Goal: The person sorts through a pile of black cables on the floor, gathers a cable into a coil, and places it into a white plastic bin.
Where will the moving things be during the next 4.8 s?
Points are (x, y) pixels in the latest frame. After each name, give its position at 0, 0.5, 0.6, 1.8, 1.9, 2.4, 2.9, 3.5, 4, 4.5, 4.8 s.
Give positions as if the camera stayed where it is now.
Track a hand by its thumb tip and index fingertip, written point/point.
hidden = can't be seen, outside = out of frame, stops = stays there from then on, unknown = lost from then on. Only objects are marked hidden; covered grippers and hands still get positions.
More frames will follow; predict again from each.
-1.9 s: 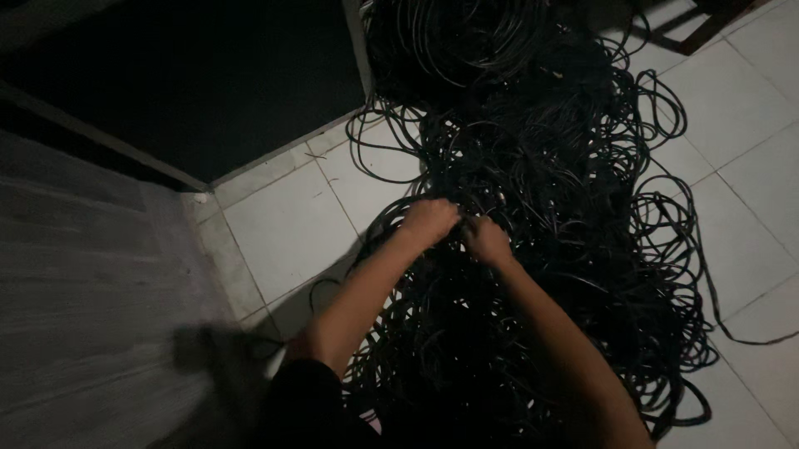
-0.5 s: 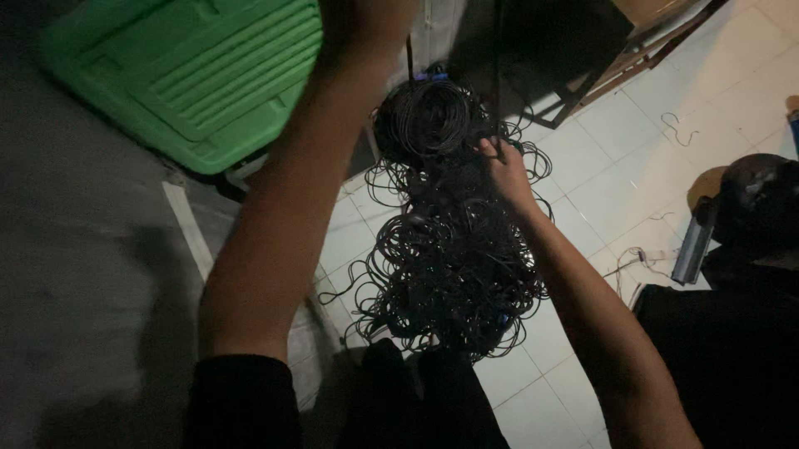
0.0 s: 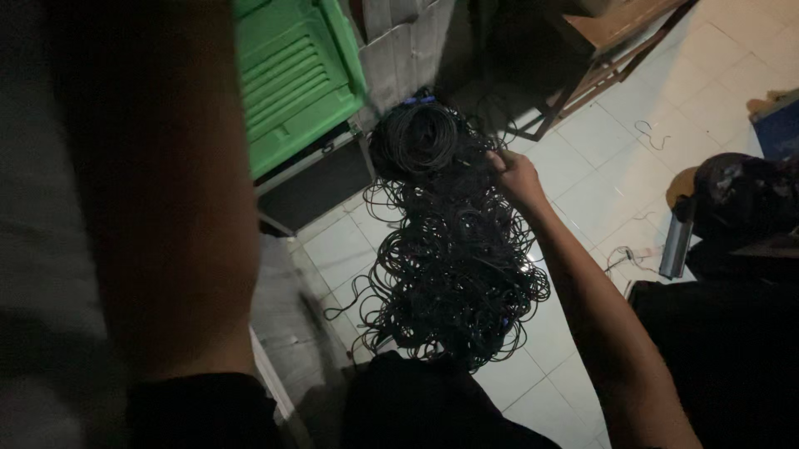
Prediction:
black cable: (496, 137) (523, 133) (504, 150) (479, 132) (467, 131) (464, 146) (542, 105) (471, 157) (481, 171) (528, 131) (568, 110)
right hand: (491, 152)/(493, 164) (491, 178)/(485, 179) (483, 173)/(474, 174) (475, 138)/(478, 138) (470, 146)/(463, 140) (476, 139)/(447, 150) (528, 96)/(525, 84) (484, 166)/(468, 170) (515, 150)/(463, 169) (575, 105)/(520, 108) (552, 98)/(539, 102)

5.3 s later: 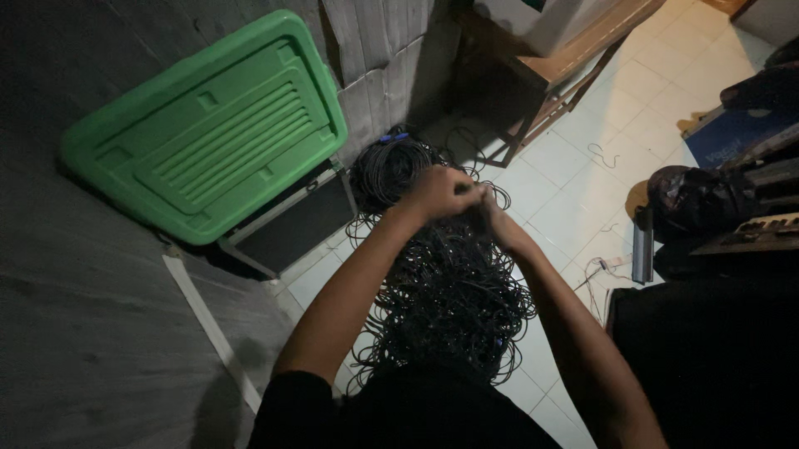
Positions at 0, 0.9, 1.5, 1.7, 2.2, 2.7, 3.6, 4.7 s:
black cable: (479, 206) (487, 188) (508, 187) (476, 215) (481, 248) (498, 185) (467, 247) (508, 181)
left hand: (482, 189)/(474, 194) (472, 199)/(478, 211) (474, 216)/(461, 235) (476, 189)/(460, 202) (473, 187)/(466, 206) (468, 204)/(471, 213) (461, 178)/(458, 206) (458, 222)/(464, 216)
right hand: (492, 192)/(462, 202) (502, 178)/(470, 188) (485, 198)/(496, 212) (480, 206)/(468, 217) (499, 221)/(450, 243) (526, 177)/(484, 162) (483, 214)/(450, 240) (483, 186)/(483, 197)

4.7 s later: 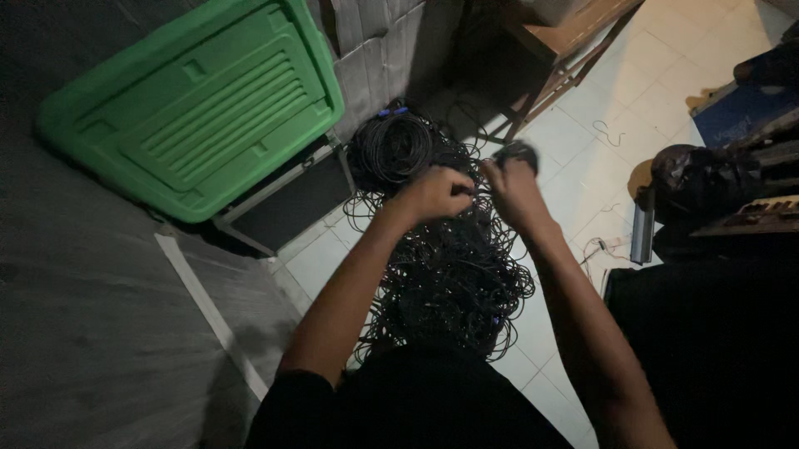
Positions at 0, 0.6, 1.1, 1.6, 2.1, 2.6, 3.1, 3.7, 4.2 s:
black cable: (516, 158) (490, 218) (510, 171) (572, 108) (486, 199) (500, 220) (522, 157) (560, 135) (501, 186)
left hand: (463, 201)/(469, 195) (456, 187)/(465, 179) (476, 196)/(478, 193) (476, 229)/(482, 227) (464, 170)/(477, 164) (469, 177)/(481, 172) (488, 226)/(495, 225) (455, 219)/(458, 221) (472, 154)/(467, 161)
right hand: (490, 163)/(490, 175) (531, 177)/(467, 232) (560, 143)/(479, 164) (539, 120)/(546, 101) (496, 173)/(481, 208) (556, 186)/(476, 226) (560, 146)/(505, 136) (516, 149)/(529, 155) (488, 174)/(482, 199)

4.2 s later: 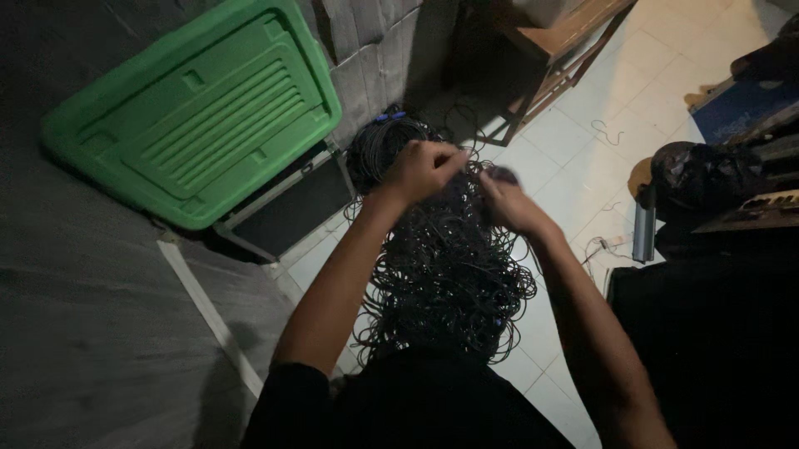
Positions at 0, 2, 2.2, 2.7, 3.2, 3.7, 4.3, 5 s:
black cable: (497, 187) (525, 167) (498, 213) (584, 95) (498, 172) (492, 224) (576, 123) (507, 172)
left hand: (467, 155)/(463, 163) (490, 144)/(457, 156) unknown
right hand: (485, 175)/(479, 200) (524, 154)/(513, 185) (546, 196)/(513, 225) (627, 93)/(558, 79) (486, 171)/(485, 198) (514, 202)/(483, 223) (641, 121)/(558, 112) (476, 180)/(493, 204)

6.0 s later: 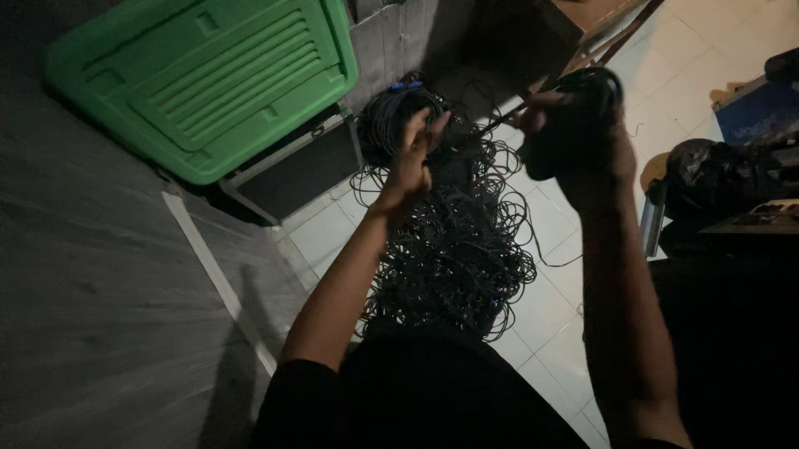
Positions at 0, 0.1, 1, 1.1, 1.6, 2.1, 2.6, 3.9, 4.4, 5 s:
black cable: (574, 122) (595, 110) (492, 157) (470, 183) (488, 203) (613, 115) (614, 111) (556, 133) (639, 105) (478, 265)
left hand: (418, 164)/(444, 120) (420, 162)/(436, 133) (450, 165)/(467, 159) (461, 158)/(455, 153) (465, 159)/(474, 164) (452, 183)/(459, 189) (433, 185)/(442, 172) (456, 162)/(456, 176) (437, 159)/(433, 162) (434, 124)/(434, 132)
right hand: (622, 112)/(558, 108) (644, 102)/(584, 93) (475, 162)/(482, 178) (476, 168)/(470, 187) (527, 197)/(479, 199) (615, 152)/(610, 119) (564, 110)/(573, 111) (590, 129)/(553, 108) (589, 91)/(595, 106) (469, 251)/(466, 256)

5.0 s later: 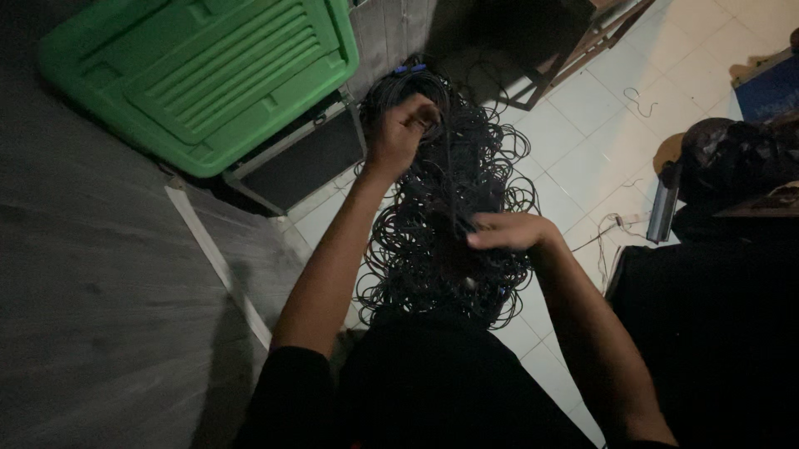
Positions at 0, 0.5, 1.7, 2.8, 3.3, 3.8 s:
black cable: (481, 256) (514, 162) (502, 239) (594, 163) (638, 108) (533, 213)
left hand: (435, 111)/(435, 120) (478, 166)/(483, 171) (424, 147)/(427, 138) (416, 174)/(420, 170) (378, 188)/(382, 182) (338, 140)/(338, 141)
right hand: (472, 242)/(469, 247) (544, 176)/(505, 138) (479, 218)/(488, 218) (664, 164)/(615, 153) (597, 105)/(623, 72) (509, 221)/(520, 225)

